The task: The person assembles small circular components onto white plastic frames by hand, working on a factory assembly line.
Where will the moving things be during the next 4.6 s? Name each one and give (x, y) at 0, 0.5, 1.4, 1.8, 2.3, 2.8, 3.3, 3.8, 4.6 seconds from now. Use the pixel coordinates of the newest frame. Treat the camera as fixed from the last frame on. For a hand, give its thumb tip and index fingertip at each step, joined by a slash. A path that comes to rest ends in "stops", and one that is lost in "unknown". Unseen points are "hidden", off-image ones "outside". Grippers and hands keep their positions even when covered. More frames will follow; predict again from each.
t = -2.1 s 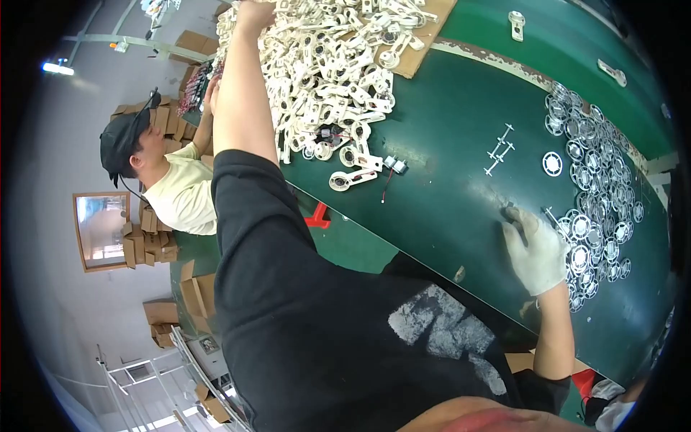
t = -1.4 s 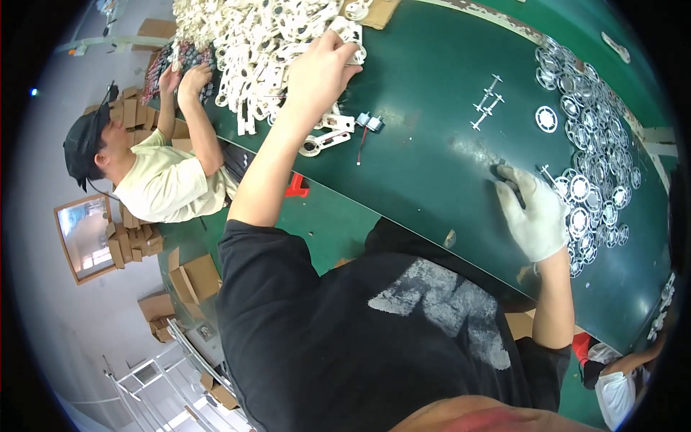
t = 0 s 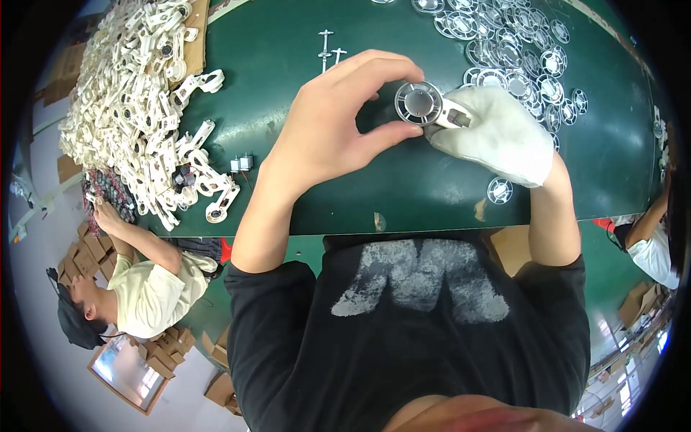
white plastic fan frame: (447, 111) (447, 114) (416, 112) outside hidden hidden hidden hidden hidden
round chrome grille: (418, 103) (419, 109) (409, 121) hidden hidden hidden hidden hidden hidden
thin chrome sprue: hidden hidden hidden hidden (435, 90) (388, 134) (328, 193) hidden hidden
left hand: (403, 121)/(419, 76) (399, 126)/(420, 80) (421, 129)/(433, 97) outside (415, 93)/(415, 82) (335, 99)/(347, 80) (309, 169)/(299, 172) (304, 50)/(290, 37) (402, 37)/(400, 31)
right hand: (437, 134)/(449, 139) (424, 136)/(440, 147) (395, 133)/(418, 113) (395, 122)/(409, 103) (377, 172)/(390, 171) (373, 100)/(382, 46) (351, 229)/(365, 207) (370, 232)/(351, 219) (400, 139)/(389, 122)

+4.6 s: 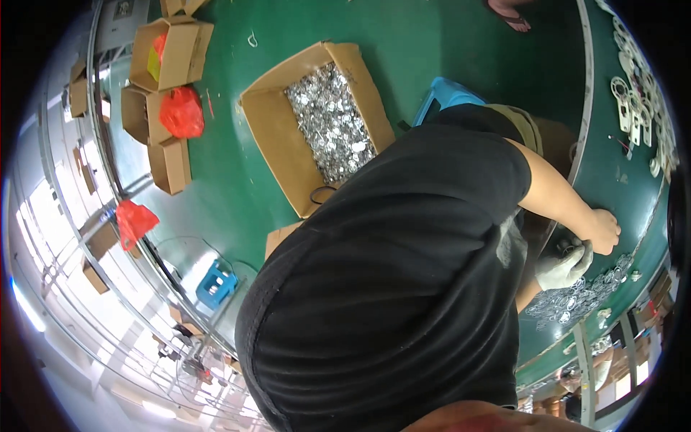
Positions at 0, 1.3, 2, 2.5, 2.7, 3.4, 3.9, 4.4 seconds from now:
bunch of chrome sprues: hidden (648, 261) (653, 290) (655, 309) stops
left hand: (599, 245)/(599, 241) (636, 219)/(640, 228) (657, 245)/(661, 249) (626, 271)/(631, 259) (619, 265)/(626, 258) (625, 270)/(626, 261) (620, 273)/(624, 276) (622, 265)/(620, 274)
right hand: (584, 247)/(588, 239) (561, 246)/(570, 243) (558, 246)/(568, 248) (561, 245)/(572, 247) (564, 245)/(575, 247) (567, 245)/(577, 248) stops

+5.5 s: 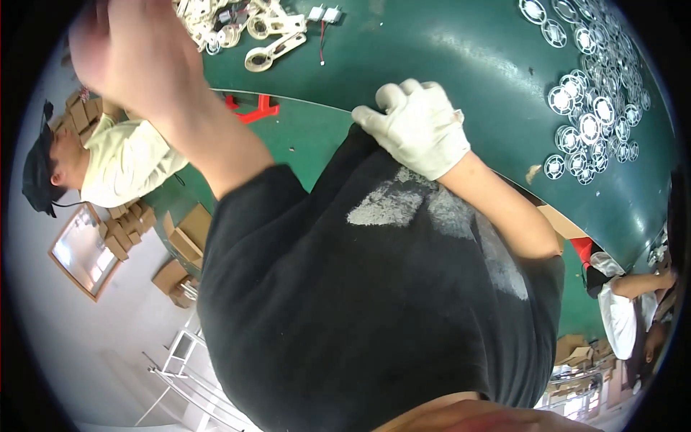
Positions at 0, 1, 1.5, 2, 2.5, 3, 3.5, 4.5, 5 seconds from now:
white plastic fan frame: (272, 52) (272, 52) (291, 30) (310, 43) (429, 35) (547, 64) (551, 75) hidden hidden
round chrome grille: hidden hidden (405, 6) (405, 6) outside (533, 43) (533, 56) hidden hidden
left hand: (133, 17)/(128, 5) (400, 93)/(408, 91) (326, 38)/(306, 13) (327, 58)/(295, 34) (409, 18)/outside (518, 67)/(543, 28) (504, 58)/(548, 41) unknown
right hand: (381, 124)/(369, 116) (435, 88)/(426, 72) (509, 40)/(524, 25) (487, 57)/(492, 20) unknown

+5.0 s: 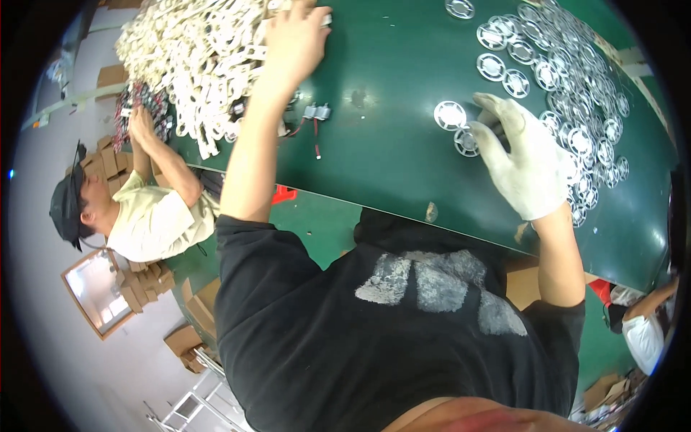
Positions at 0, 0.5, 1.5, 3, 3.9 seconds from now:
white plastic fan frame: hidden hidden outside outside (515, 118)
round chrome grille: (450, 114) (450, 114) (450, 114) (450, 114) (467, 108)
left hand: (324, 30)/(330, 9) (282, 5)/outside outside outside (467, 114)/(474, 102)
right hand: (479, 129)/(480, 101) (478, 136)/(478, 111) (477, 132)/(475, 107) (501, 113)/(515, 73) (515, 126)/(525, 104)

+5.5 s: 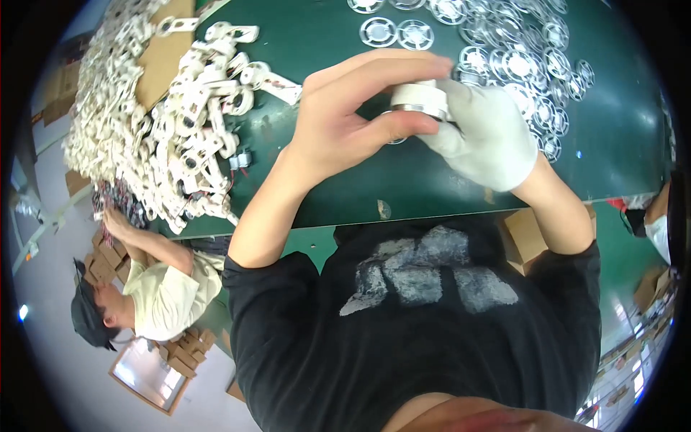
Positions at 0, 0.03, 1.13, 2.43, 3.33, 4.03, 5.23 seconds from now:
white plastic fan frame: (270, 82) (270, 82) (360, 76) (430, 105) (446, 123) (374, 65) hidden
round chrome grille: (395, 139) (395, 139) (395, 139) (400, 99) hidden hidden hidden
left hand: (431, 115)/(439, 72) (431, 120)/(442, 76) (332, 85)/(328, 53) (408, 129)/(397, 73) (432, 164)/(448, 106) (352, 18)/(348, 10) (404, 66)/(393, 19)
right hand: (409, 123)/(416, 96) (410, 125)/(415, 98) (410, 120)/(413, 57) (421, 112)/(421, 80) (418, 148)/(418, 122) (421, 122)/(424, 77) (449, 71)/(452, 41)

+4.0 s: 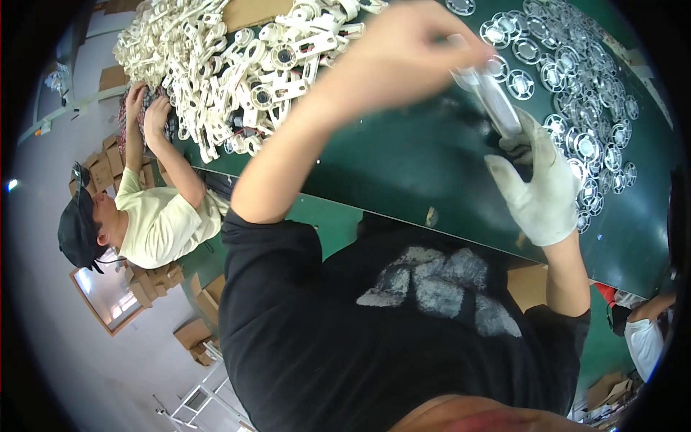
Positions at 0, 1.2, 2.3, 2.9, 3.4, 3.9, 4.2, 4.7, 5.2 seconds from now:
white plastic fan frame: hidden (541, 112) (533, 156) (535, 166) (520, 137) (505, 84) hidden hidden hidden
round chrome grille: (496, 68) (496, 68) (521, 138) (518, 147) (517, 150) (481, 51) hidden hidden hidden
white plastic fan frame: hidden (364, 54) (364, 54) (364, 54) (364, 54) (364, 54) (364, 54) (497, 123) (554, 114)
round chrome grille: (520, 84) (520, 84) (520, 84) (520, 84) (520, 84) (520, 84) (520, 84) (520, 84) (500, 96)
left hand: (482, 49)/(475, 39) (498, 106)/(510, 66) (503, 154)/(537, 117) (512, 173)/(545, 125) (526, 170)/(540, 121) (484, 37)/(485, 31) (361, 16)/(370, 7) (460, 106)/(484, 95) (494, 109)/(500, 92)
right hand: (495, 156)/(511, 122) (530, 126)/(542, 104) (519, 159)/(518, 135) (511, 179)/(509, 145) (502, 155)/(493, 153) (503, 155)/(514, 127) (502, 155)/(505, 131) (493, 163)/(498, 133) (547, 122)/(553, 108)

